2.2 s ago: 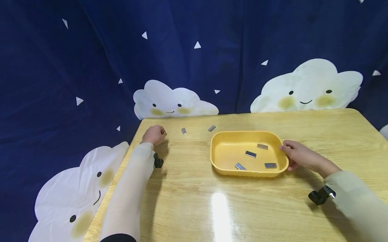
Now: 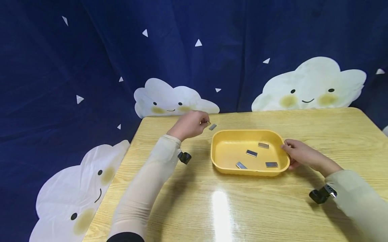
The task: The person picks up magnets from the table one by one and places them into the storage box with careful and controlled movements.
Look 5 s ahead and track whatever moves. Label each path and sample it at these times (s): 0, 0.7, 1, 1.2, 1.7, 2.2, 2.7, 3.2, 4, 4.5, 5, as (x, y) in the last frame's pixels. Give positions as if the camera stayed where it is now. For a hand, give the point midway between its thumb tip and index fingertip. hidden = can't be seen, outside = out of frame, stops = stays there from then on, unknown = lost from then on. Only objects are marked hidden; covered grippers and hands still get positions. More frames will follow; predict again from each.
small silver rectangular magnet: (209, 123) (221, 129) (228, 131) (232, 132) (238, 131) (240, 135) (240, 140) (240, 142) hidden hidden hidden
left hand: (209, 125) (222, 130) (228, 133) (232, 133) (238, 133) (240, 136) (239, 141) (239, 142) (236, 143) stops

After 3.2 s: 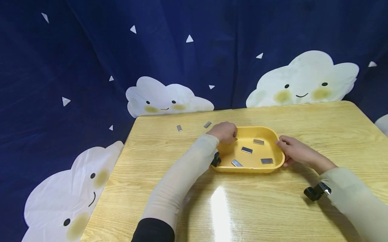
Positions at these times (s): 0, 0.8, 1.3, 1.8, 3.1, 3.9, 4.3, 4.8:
small silver rectangular magnet: (235, 139) hidden hidden hidden (230, 147) (227, 143) stops
left hand: (234, 140) (231, 141) (231, 142) (231, 142) (230, 146) (227, 136) (219, 125) (205, 118)

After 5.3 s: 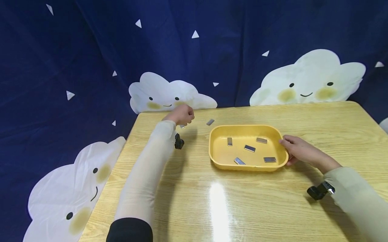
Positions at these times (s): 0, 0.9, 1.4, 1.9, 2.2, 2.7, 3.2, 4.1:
left hand: (195, 118) (180, 124) (183, 125) (184, 126) (184, 126) (183, 126) (182, 127) (188, 118)

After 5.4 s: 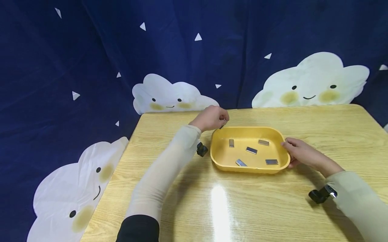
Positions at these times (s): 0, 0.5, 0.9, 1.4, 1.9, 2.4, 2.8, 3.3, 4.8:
small silver rectangular magnet: (223, 125) (226, 134) (223, 140) (223, 143) (223, 146) (222, 149) (218, 151) stops
left hand: (228, 121) (231, 129) (227, 136) (225, 140) (227, 142) (224, 145) (223, 145) (222, 145) (210, 121)

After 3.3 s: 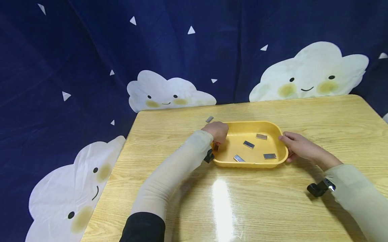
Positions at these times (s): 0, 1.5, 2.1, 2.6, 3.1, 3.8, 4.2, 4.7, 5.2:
small silver rectangular magnet: (209, 119) (209, 119) (209, 119) (209, 119) (209, 120) (206, 120) (204, 121) (197, 120) (187, 116)
left hand: (220, 141) (207, 117) (197, 117) (208, 119) (209, 123) (206, 124) (204, 124) (196, 121) (186, 119)

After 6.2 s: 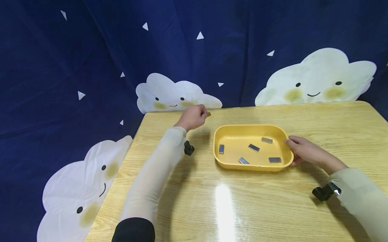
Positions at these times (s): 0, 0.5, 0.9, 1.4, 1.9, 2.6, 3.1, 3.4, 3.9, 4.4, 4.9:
small silver rectangular magnet: (209, 114) (223, 124) (233, 129) (237, 133) (240, 136) (242, 136) (241, 139) (241, 140) (240, 141) (240, 143) (239, 145)
left hand: (208, 115) (223, 125) (232, 129) (236, 132) (239, 136) (241, 135) (241, 138) (241, 141) (239, 141) (239, 143) (236, 143)

